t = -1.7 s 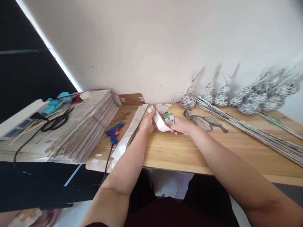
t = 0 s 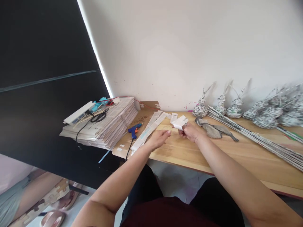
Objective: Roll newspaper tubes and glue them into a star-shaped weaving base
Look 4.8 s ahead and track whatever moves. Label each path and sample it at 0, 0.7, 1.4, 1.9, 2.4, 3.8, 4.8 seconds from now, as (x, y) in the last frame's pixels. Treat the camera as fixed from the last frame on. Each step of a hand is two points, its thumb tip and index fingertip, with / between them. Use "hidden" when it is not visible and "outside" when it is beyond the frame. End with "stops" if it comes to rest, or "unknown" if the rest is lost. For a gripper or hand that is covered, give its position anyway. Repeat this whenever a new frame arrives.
newspaper strip with green print: (179, 122) (186, 165) (179, 168) (175, 169) (183, 165) (179, 148) (184, 143)
grey cloth rag: (214, 131) (214, 131) (214, 131) (214, 131) (214, 131) (214, 131) (207, 123)
left hand: (171, 130)/(172, 134) (194, 162)/(190, 150) (175, 139)/(176, 139) (162, 146)/(164, 143) unknown
right hand: (175, 127)/(176, 127) (180, 179)/(177, 180) (177, 196)/(180, 203) (181, 192)/(185, 196) (190, 134)/(181, 134) (196, 133)/(193, 131) (211, 119)/(209, 119)

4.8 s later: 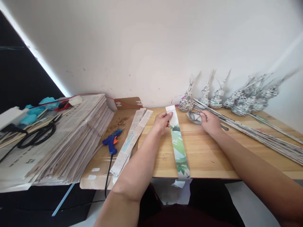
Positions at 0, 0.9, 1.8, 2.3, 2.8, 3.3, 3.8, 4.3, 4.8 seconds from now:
newspaper strip with green print: (178, 146) (182, 144) (188, 148) (188, 150) (188, 150) (189, 150) (181, 153) (182, 147) (181, 147)
grey cloth rag: (197, 118) (190, 118) (192, 119) (192, 118) (185, 119) (187, 115) (186, 115) (184, 117) (187, 117)
left hand: (174, 112)/(173, 116) (178, 113)/(178, 115) (177, 114)/(179, 116) (176, 112)/(179, 115) (175, 113)/(179, 115) (174, 112)/(178, 115) (179, 118)/(178, 117) (176, 112)/(179, 114) (175, 111)/(181, 111)
right hand: (200, 113)/(197, 114) (192, 117)/(196, 120) (192, 120)/(191, 117) (191, 113)/(194, 118) (184, 115)/(184, 117) (178, 116)/(180, 112) (178, 116)/(180, 115) (182, 112)/(186, 117) (185, 115)/(183, 115)

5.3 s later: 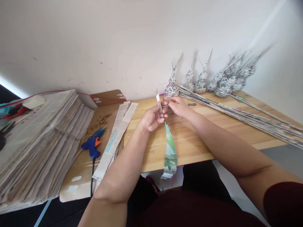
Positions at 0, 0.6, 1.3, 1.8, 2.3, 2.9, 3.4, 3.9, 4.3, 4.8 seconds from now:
newspaper strip with green print: (169, 144) (173, 139) (171, 132) (170, 139) (174, 138) (174, 137) (172, 139) (170, 139) stops
left hand: (162, 104)/(166, 104) (163, 101)/(180, 113) (174, 122)/(191, 126) (168, 103)/(190, 122) (174, 110)/(177, 113) (171, 110)/(170, 114) (162, 107)/(164, 105) (161, 106)/(165, 107) (163, 106)/(165, 106) (163, 104)/(165, 108)
right hand: (163, 98)/(163, 106) (171, 89)/(175, 96) (173, 87)/(175, 94) (177, 84)/(175, 91) (166, 97)/(166, 100) (163, 101)/(163, 104) (161, 104)/(159, 106) stops

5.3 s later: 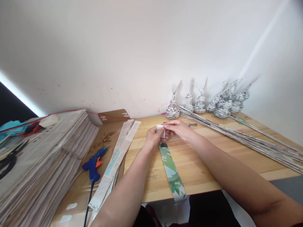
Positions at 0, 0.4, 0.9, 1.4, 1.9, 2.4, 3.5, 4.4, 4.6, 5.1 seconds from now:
left hand: (166, 126)/(167, 129) (168, 128)/(167, 130) (169, 130)/(167, 130) (169, 129)/(167, 130) (168, 130)/(170, 131) (167, 129)/(168, 131) (168, 130)/(170, 132) (169, 128)/(170, 131) (169, 127)/(169, 131) (173, 131)/(171, 133)
right hand: (164, 126)/(162, 127) (164, 125)/(163, 126) (162, 125)/(165, 127) (162, 127)/(161, 127) (164, 125)/(165, 125) (163, 125)/(164, 126) (163, 125)/(168, 127) (163, 124)/(168, 126) (164, 127)/(164, 128) (163, 127)/(165, 128)

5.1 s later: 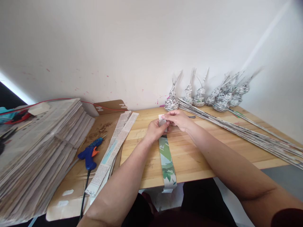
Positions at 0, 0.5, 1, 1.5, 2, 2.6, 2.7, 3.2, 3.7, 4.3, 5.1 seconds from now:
grey cloth rag: hidden hidden hidden hidden hidden (169, 117) (170, 118) (170, 111) (163, 121) stops
left hand: (171, 122)/(170, 124) (170, 120)/(171, 124) (171, 120)/(171, 126) (172, 121)/(172, 126) (171, 121)/(172, 124) (170, 120)/(171, 125) (170, 121)/(171, 125) (169, 121)/(171, 125) (172, 122)/(171, 125) (171, 120)/(173, 125) (175, 124)/(175, 128)
right hand: (161, 117)/(164, 119) (162, 118)/(163, 120) (161, 117)/(166, 120) (162, 118)/(166, 120) (162, 114)/(166, 117) (167, 114)/(172, 119) (167, 112)/(172, 118) (168, 112)/(167, 109) (164, 114)/(167, 118) (165, 115)/(164, 119) (163, 116)/(168, 118)

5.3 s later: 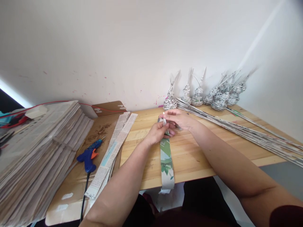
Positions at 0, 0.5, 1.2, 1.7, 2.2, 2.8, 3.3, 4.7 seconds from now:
left hand: (173, 122)/(175, 128) (176, 125)/(177, 131) (176, 127)/(177, 131) (176, 127)/(178, 133) (175, 126)/(177, 131) (176, 128)/(178, 133) (176, 128)/(177, 134) (176, 130)/(176, 134)
right hand: (163, 117)/(162, 120) (164, 115)/(169, 117) (164, 116)/(168, 118) (165, 114)/(168, 117) (164, 117)/(163, 121) (163, 118)/(168, 119) stops

